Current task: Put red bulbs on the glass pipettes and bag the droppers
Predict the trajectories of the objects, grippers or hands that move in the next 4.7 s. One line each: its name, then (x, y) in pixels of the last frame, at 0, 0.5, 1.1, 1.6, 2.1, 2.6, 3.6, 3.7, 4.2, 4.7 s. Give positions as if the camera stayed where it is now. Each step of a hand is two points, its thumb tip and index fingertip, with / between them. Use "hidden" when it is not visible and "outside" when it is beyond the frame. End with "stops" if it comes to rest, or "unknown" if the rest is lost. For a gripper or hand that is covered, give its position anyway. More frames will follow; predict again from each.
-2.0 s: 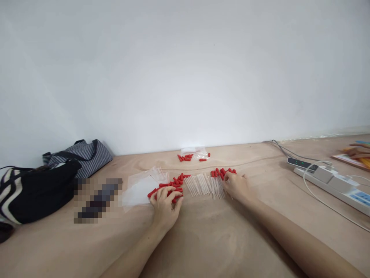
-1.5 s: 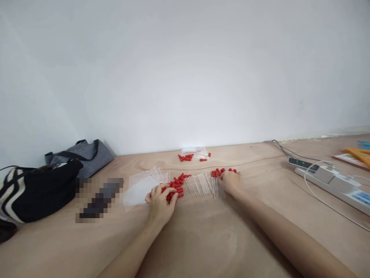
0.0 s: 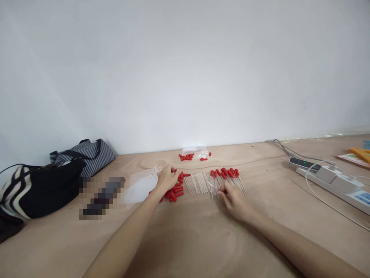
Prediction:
red rubber bulb: (173, 170) (188, 206) (191, 206) (193, 211) (193, 213) (190, 207) (190, 208) (189, 208) (220, 173) hidden
clear glass pipette: (213, 187) (207, 201) (200, 207) (201, 210) (199, 213) (202, 206) (200, 207) (200, 206) (225, 181) hidden
left hand: (178, 173)/(177, 175) (191, 207)/(192, 210) (193, 208)/(195, 211) (193, 212)/(196, 217) (195, 213)/(196, 219) (192, 212)/(193, 206) (196, 208)/(197, 212) (196, 208)/(197, 212) (185, 202)/(186, 198) (178, 196)/(180, 194)
right hand: (221, 192)/(222, 197) (214, 205)/(208, 207) (207, 211)/(201, 211) (213, 211)/(203, 211) (205, 211)/(205, 216) (207, 204)/(206, 210) (205, 205)/(204, 212) (205, 207)/(205, 213) (225, 178)/(225, 180) (222, 180)/(222, 184)

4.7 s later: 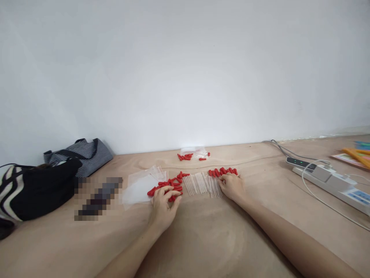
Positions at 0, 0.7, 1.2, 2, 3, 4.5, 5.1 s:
clear glass pipette: hidden hidden (226, 178) (219, 180) (201, 204) (204, 200) (200, 205)
left hand: (178, 196)/(179, 194) (183, 173)/(178, 175) (181, 172)/(177, 171) unknown
right hand: (221, 180)/(221, 183) (220, 184)/(219, 184) (229, 185)/(230, 185) (224, 185)/(220, 185) (207, 207)/(206, 211) (206, 198)/(208, 208) (203, 201)/(203, 211)

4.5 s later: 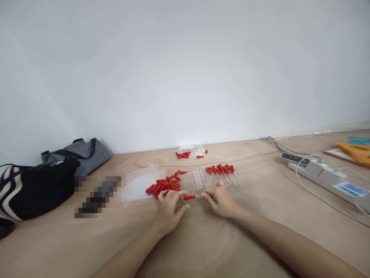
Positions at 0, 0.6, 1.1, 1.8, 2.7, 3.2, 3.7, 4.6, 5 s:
red rubber bulb: (189, 198) (187, 202) (203, 172) hidden hidden hidden hidden hidden hidden
clear glass pipette: (200, 196) (197, 201) (212, 179) hidden hidden hidden hidden hidden hidden
red rubber bulb: hidden hidden hidden hidden (185, 189) (187, 202) (186, 200) (186, 207) (188, 211)
clear glass pipette: hidden hidden hidden hidden (216, 173) (198, 199) (197, 200) (198, 205) (199, 208)
left hand: (189, 205)/(189, 195) (192, 203)/(194, 202) (183, 198)/(181, 186) (176, 173)/(177, 174) (182, 190)/(185, 188) (187, 204)/(190, 203) (186, 202)/(190, 202) (190, 207)/(192, 209) (192, 210)/(194, 213)
right hand: (202, 194)/(205, 204) (199, 198)/(200, 207) (217, 184)/(214, 187) (218, 182)/(218, 185) (219, 180)/(220, 185) (207, 204)/(202, 204) (206, 206)/(200, 205) (205, 204)/(200, 206) (206, 206)/(204, 210)

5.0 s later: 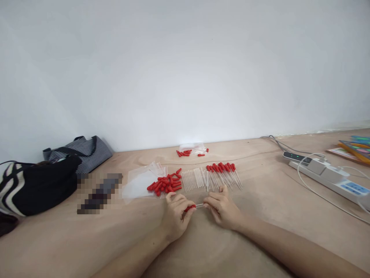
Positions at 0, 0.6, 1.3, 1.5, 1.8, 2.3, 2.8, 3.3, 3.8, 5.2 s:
red rubber bulb: (190, 208) (191, 202) (210, 169) hidden hidden hidden hidden hidden hidden hidden
clear glass pipette: (201, 205) (201, 203) (216, 176) hidden hidden hidden hidden hidden hidden hidden
red rubber bulb: hidden hidden hidden hidden hidden (183, 187) (190, 199) (189, 200) (191, 206) (209, 168)
clear glass pipette: hidden hidden hidden hidden hidden (213, 175) (200, 198) (198, 201) (200, 205) (215, 176)
left hand: (193, 207)/(195, 210) (189, 202)/(193, 196) (177, 192)/(178, 188) (172, 176)/(172, 176) (180, 169)/(177, 171) (183, 187)/(184, 185) (190, 201)/(193, 201) (190, 202)/(192, 205) (192, 206)/(194, 210) (178, 194)/(178, 186)
right hand: (207, 203)/(205, 207) (207, 201)/(206, 202) (216, 175)/(216, 178) (214, 176)/(216, 181) (215, 177)/(216, 179) (217, 179)/(217, 183) (209, 201)/(204, 202) (206, 205)/(201, 206) (208, 203)/(206, 207) (216, 175)/(215, 176)

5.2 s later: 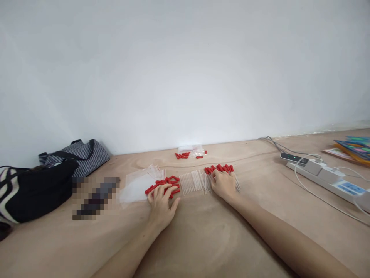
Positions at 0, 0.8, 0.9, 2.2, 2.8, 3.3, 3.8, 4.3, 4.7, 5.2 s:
red rubber bulb: hidden hidden hidden (188, 209) (190, 203) (190, 205) (190, 207) (190, 209) (188, 205) (211, 166)
clear glass pipette: hidden hidden hidden (207, 194) (200, 202) (199, 204) (200, 207) (199, 208) (200, 204) (216, 176)
left hand: (177, 198)/(177, 189) (169, 180)/(166, 182) (170, 179)/(167, 181) (182, 213)/(187, 209) (191, 204)/(193, 205) (191, 205)/(192, 208) (193, 208)/(193, 210) (194, 210)/(194, 212) (192, 207)/(192, 209) (185, 201)/(186, 195)
right hand: (215, 178)/(214, 178) (203, 177)/(210, 180) (204, 177)/(210, 180) (213, 196)/(209, 195) (205, 204)/(202, 206) (206, 206)/(201, 209) (207, 205)/(203, 208) (203, 206)/(204, 213) (207, 204)/(203, 204) (217, 179)/(215, 176)

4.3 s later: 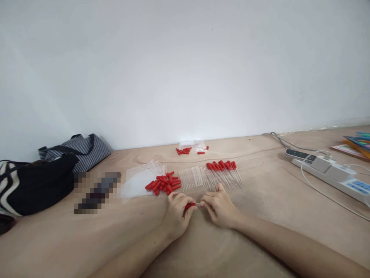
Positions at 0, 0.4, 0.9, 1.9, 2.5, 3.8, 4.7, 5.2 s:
red rubber bulb: (190, 205) (188, 202) (212, 162) hidden hidden hidden hidden hidden
clear glass pipette: (199, 204) (201, 200) (217, 172) hidden hidden hidden hidden hidden
red rubber bulb: hidden hidden hidden hidden (176, 172) (189, 200) (191, 204) (191, 204)
clear glass pipette: hidden hidden hidden hidden (213, 177) (199, 200) (198, 202) (198, 204)
left hand: (194, 206)/(195, 208) (192, 203)/(192, 205) (185, 196)/(187, 191) (184, 197)/(185, 195) (177, 176)/(177, 177) (191, 202)/(191, 204) (191, 204)/(194, 208) (193, 206)/(195, 209)
right hand: (204, 203)/(204, 209) (208, 201)/(203, 201) (219, 175)/(216, 172) (211, 176)/(215, 181) (215, 181)/(218, 186) (207, 204)/(202, 204) (211, 203)/(203, 205) (203, 201)/(204, 212)

